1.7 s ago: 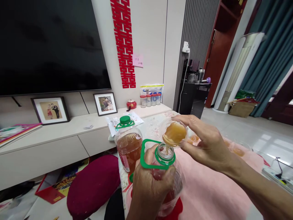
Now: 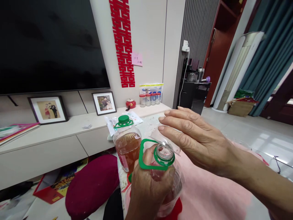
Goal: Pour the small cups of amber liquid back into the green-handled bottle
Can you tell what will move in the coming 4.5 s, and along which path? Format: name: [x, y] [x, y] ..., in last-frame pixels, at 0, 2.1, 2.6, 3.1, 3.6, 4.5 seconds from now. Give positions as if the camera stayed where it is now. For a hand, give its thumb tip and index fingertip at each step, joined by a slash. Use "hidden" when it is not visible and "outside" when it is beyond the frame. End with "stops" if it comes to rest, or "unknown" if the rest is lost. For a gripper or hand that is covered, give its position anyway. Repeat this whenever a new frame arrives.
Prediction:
small clear plastic cup: [167, 139] [158, 143] [160, 146] [160, 146] hidden hidden
small clear plastic cup: hidden [199, 148] [199, 148] [199, 148] [199, 147] [175, 133]
right hand: [178, 137]/[162, 132] [157, 142]/[161, 131] [194, 155]/[196, 153] [196, 144]/[199, 143] [193, 148]/[196, 140] [177, 137]/[172, 121]

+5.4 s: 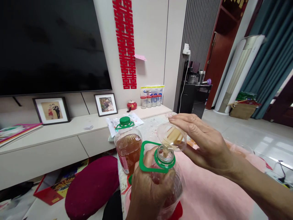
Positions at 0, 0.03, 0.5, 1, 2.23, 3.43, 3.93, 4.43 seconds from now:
small clear plastic cup: [172, 137] [172, 137] [169, 141] [166, 141] [160, 138] [159, 146] [159, 146] hidden
small clear plastic cup: [189, 144] [189, 144] [189, 144] [189, 144] [189, 144] [189, 144] [190, 143] [186, 134]
left hand: [167, 163]/[167, 153] [167, 163]/[167, 153] [168, 162]/[168, 159] [168, 162]/[166, 151] unknown
right hand: [180, 139]/[171, 125] [180, 138]/[170, 125] [176, 136]/[167, 129] [176, 143]/[160, 136] [159, 136]/[162, 128] [189, 146]/[192, 145] [188, 139]/[189, 139] [183, 139]/[185, 129]

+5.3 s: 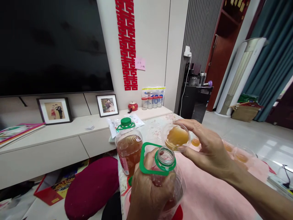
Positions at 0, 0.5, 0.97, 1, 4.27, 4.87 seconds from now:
small clear plastic cup: [177, 136] [174, 138] [173, 140] [172, 140] [160, 145] [160, 145]
right hand: [179, 142]/[176, 125] [182, 141]/[174, 125] [180, 139]/[171, 127] [180, 138]/[170, 127] [192, 156]/[196, 150] [218, 152]/[221, 152]

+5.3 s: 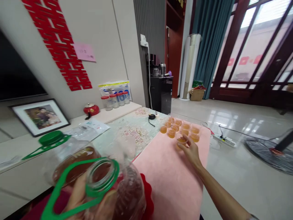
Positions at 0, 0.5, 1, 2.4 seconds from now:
small clear plastic cup: [182, 142] [142, 136] [118, 139] [110, 149]
right hand: [178, 140]/[181, 136] [139, 146]/[139, 127] [123, 146]/[112, 127] [114, 142]/[90, 137]

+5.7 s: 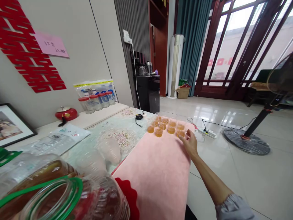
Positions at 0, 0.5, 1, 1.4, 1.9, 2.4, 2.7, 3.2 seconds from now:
small clear plastic cup: [180, 133] [182, 134] [157, 137] [98, 146] [68, 163] [60, 169] [55, 174] [33, 188]
right hand: [182, 131]/[185, 130] [180, 129]/[182, 128] [152, 145]/[154, 128] [95, 160]/[85, 133] [83, 161]/[38, 150] [88, 158]/[20, 158] [79, 160]/[16, 160] [43, 176]/outside

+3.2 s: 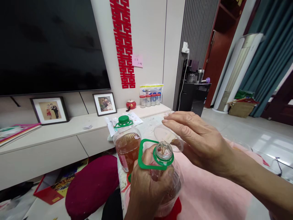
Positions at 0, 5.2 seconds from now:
right hand: [174, 135]/[164, 126] [208, 150]/[208, 132]

